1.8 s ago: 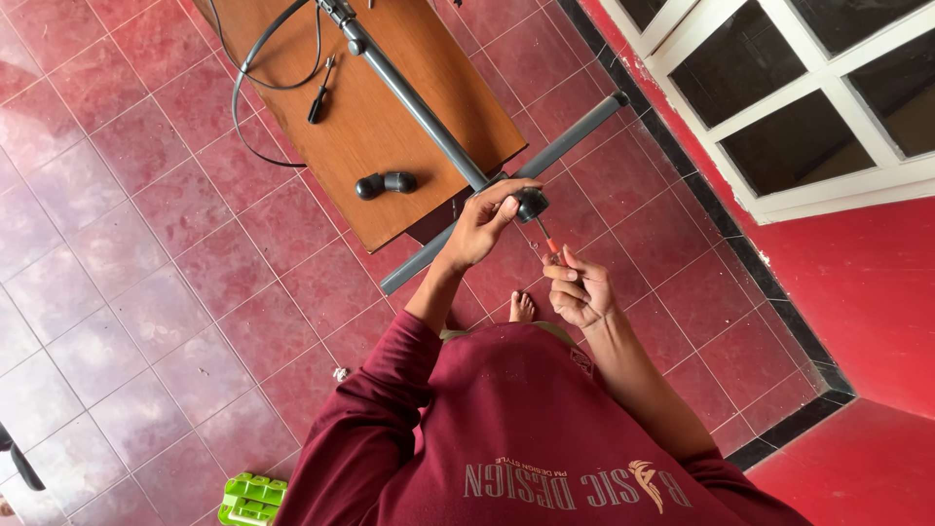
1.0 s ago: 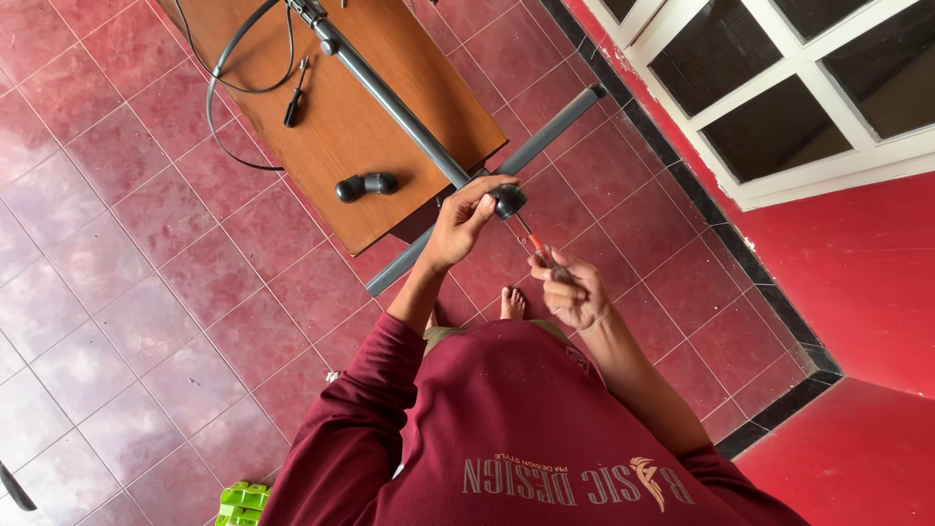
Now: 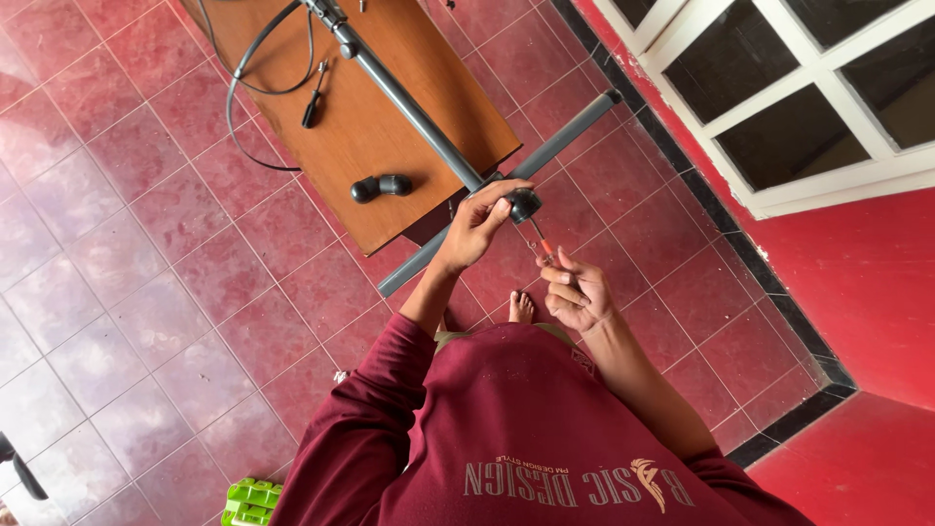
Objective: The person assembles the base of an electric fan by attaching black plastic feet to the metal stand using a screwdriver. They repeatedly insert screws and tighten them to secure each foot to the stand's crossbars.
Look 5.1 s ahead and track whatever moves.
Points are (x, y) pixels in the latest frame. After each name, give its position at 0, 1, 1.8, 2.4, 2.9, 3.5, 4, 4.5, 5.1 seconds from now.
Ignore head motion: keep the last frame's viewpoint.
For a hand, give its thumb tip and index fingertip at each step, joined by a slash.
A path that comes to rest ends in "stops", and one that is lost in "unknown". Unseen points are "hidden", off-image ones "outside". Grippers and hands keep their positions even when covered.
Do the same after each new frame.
left hand: (512, 201)/(529, 187) (541, 219)/(522, 175) (524, 214)/(510, 174) (527, 209)/(512, 171) (524, 215)/(507, 175) (527, 218)/(511, 180) stops
right hand: (565, 249)/(542, 259) (578, 250)/(557, 252) (568, 247)/(552, 256) (578, 241)/(557, 249) (556, 248)/(563, 235) (565, 255)/(543, 258) (557, 257)/(555, 242) (573, 247)/(546, 252) (585, 245)/(548, 251)

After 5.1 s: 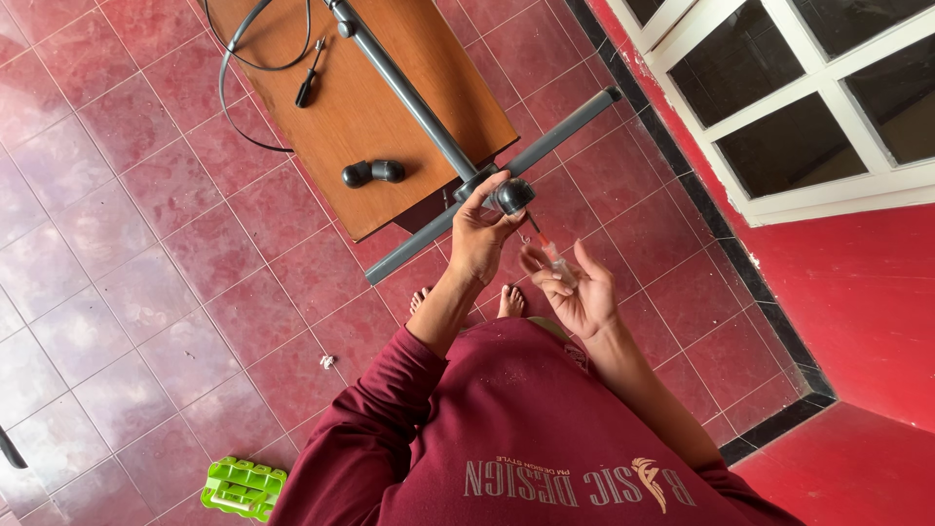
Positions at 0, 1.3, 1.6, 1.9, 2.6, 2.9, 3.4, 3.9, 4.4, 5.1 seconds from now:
orange-handled screwdriver: (549, 250) (541, 240) (530, 252) (521, 261) (440, 195) (430, 194) (426, 195) (453, 189) (492, 181) (498, 189)
black plastic foot cap: (516, 194) (509, 191) (507, 191) (498, 195) (498, 195) (498, 195) (498, 195) (498, 195) (487, 204) (491, 211)
grey metal fan stand with cross base: (475, 183) (471, 180) (472, 179) (467, 182) (467, 182) (467, 182) (467, 182) (467, 182) (459, 193) (460, 196)
small metal screw: hidden hidden (516, 217) (505, 225) (431, 216) (404, 212) (366, 207) stops
left hand: (521, 215)/(506, 175) (516, 211)/(499, 171) (515, 219)/(494, 170) (502, 226)/(478, 180) (367, 215)/(356, 201) (377, 205)/(367, 193) (381, 202)/(357, 188) (450, 244)/(381, 184) (499, 219)/(478, 169) (499, 223)/(490, 189)
right hand: (576, 245)/(538, 248) (542, 256)/(539, 242) (528, 262)/(529, 249) (518, 272)/(518, 261) (425, 197)/(435, 210) (415, 194)/(423, 205) (410, 199)/(433, 214) (420, 266)/(467, 234) (470, 215)/(495, 186) (473, 217)/(497, 190)

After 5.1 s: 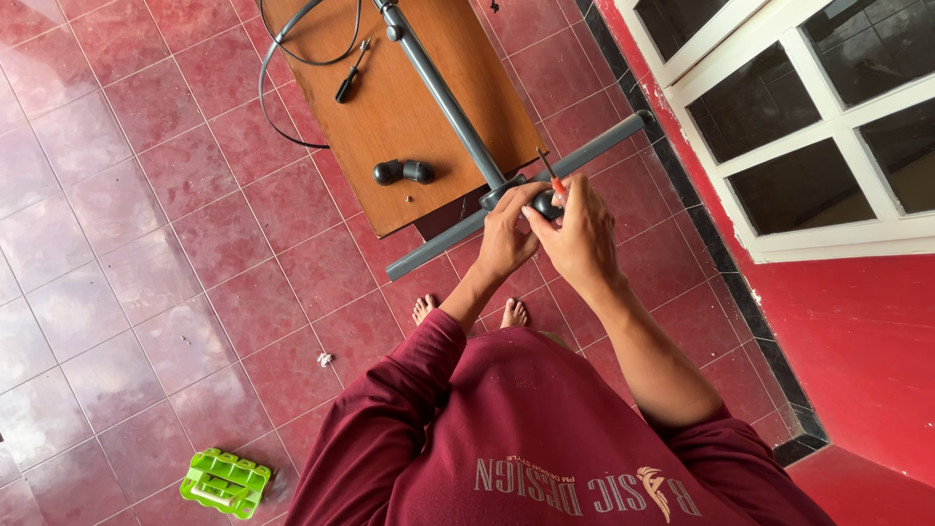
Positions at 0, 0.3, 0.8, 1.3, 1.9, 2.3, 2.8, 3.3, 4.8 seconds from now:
left hand: (549, 220)/(546, 184) (548, 218)/(532, 182) (539, 233)/(543, 182) (539, 222)/(539, 181) (538, 224)/(538, 183) (539, 226)/(541, 184) (528, 215)/(540, 176) (525, 216)/(539, 180) (536, 234)/(546, 162)
right hand: (527, 211)/(557, 185) (524, 215)/(554, 191) (516, 224)/(559, 177) (524, 208)/(553, 184) (525, 212)/(554, 184) (528, 209)/(555, 182) (518, 215)/(551, 184) (523, 209)/(548, 190) (501, 227)/(553, 166)

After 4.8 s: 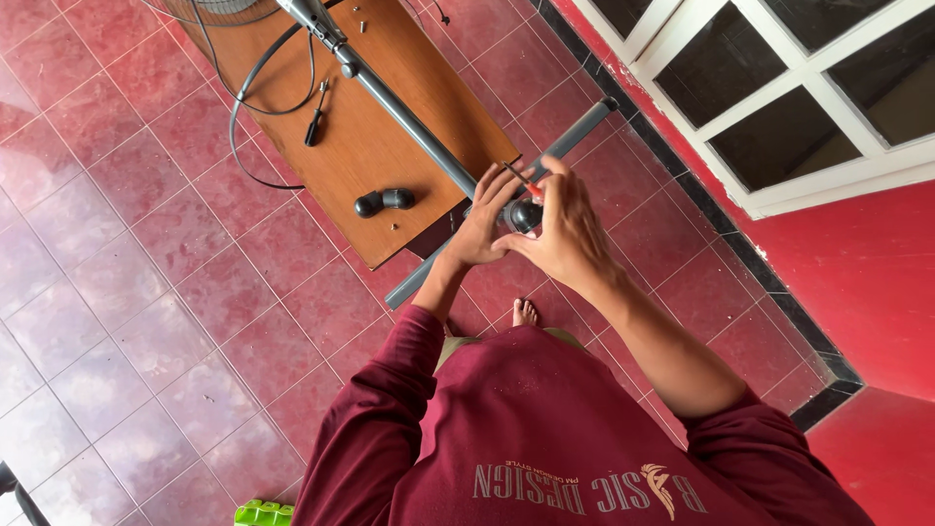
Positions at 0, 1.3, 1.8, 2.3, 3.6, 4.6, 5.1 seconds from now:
orange-handled screwdriver: (532, 187) (513, 220) (516, 213) (519, 217) (517, 204) (605, 179) (624, 189)
black plastic foot cap: (524, 216) (519, 204) (518, 204) (521, 203) (521, 197) (561, 191) (586, 207)
left hand: (533, 246)/(529, 174) (527, 228)/(523, 184) (525, 224)/(521, 184) (528, 223)/(522, 184) (527, 224)/(525, 187) (533, 234)/(497, 166) (562, 240)/(536, 188)
right hand: (498, 247)/(537, 181) (504, 219)/(531, 192) (510, 223)/(526, 191) (510, 219)/(525, 190) (509, 211)/(522, 189) (569, 181)/(567, 181) (606, 181)/(599, 192)

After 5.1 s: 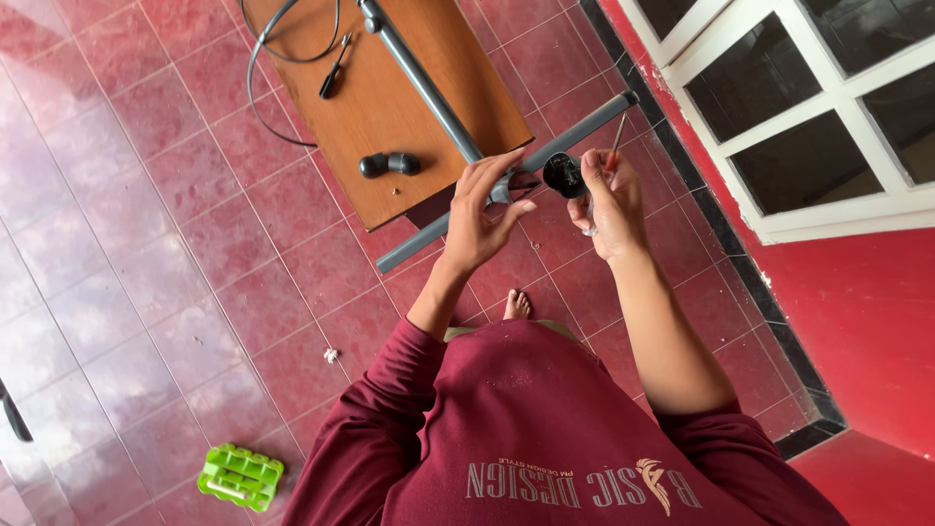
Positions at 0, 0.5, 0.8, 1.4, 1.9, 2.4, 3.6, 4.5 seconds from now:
orange-handled screwdriver: (609, 164) (538, 202) (457, 205) (414, 192) (416, 193) (404, 190) (595, 153) (625, 133)
black plastic foot cap: (565, 175) (469, 212) (371, 223) (349, 207) (363, 198) (368, 188) stops
grey metal fan stand with cross base: (484, 172) (485, 183) (485, 183) (485, 183) (485, 183) (485, 183) (485, 183) (467, 214)
left hand: (537, 207)/(517, 148) (487, 226)/(463, 188) (381, 222)/(380, 213) (379, 211)/(353, 200) (383, 209)/(355, 190) (366, 209)/(339, 193) (508, 217)/(422, 151) (476, 224)/(460, 216)
right hand: (591, 152)/(585, 165) (502, 206)/(513, 192) (434, 215)/(438, 220) (405, 205)/(404, 197) (401, 204)/(397, 194) (393, 191)/(392, 186) (581, 143)/(627, 114) (610, 121)/(607, 116)

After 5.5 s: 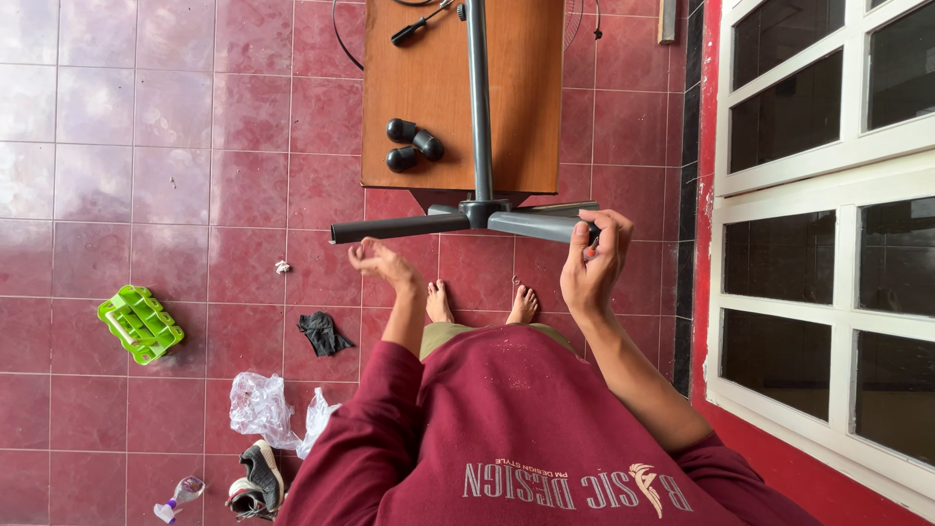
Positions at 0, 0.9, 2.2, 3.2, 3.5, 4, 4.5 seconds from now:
orange-handled screwdriver: (592, 248) (639, 235) (580, 268) (547, 227) (529, 213) (516, 202) (520, 199)
grey metal fan stand with cross base: (484, 212) (452, 211) (453, 164) (451, 118) (450, 117) (456, 129) (456, 131)
left hand: (367, 232)/(344, 242) (531, 233)/(526, 216) (492, 216)/(503, 113) (483, 102)/(488, 101) (487, 104)/(523, 98) (501, 126)/(507, 145) (504, 127)/(509, 146)
right hand: (583, 223)/(582, 216) (635, 209)/(666, 183) (565, 240)/(593, 207) (532, 209)/(525, 216) (518, 204)/(517, 197) stops

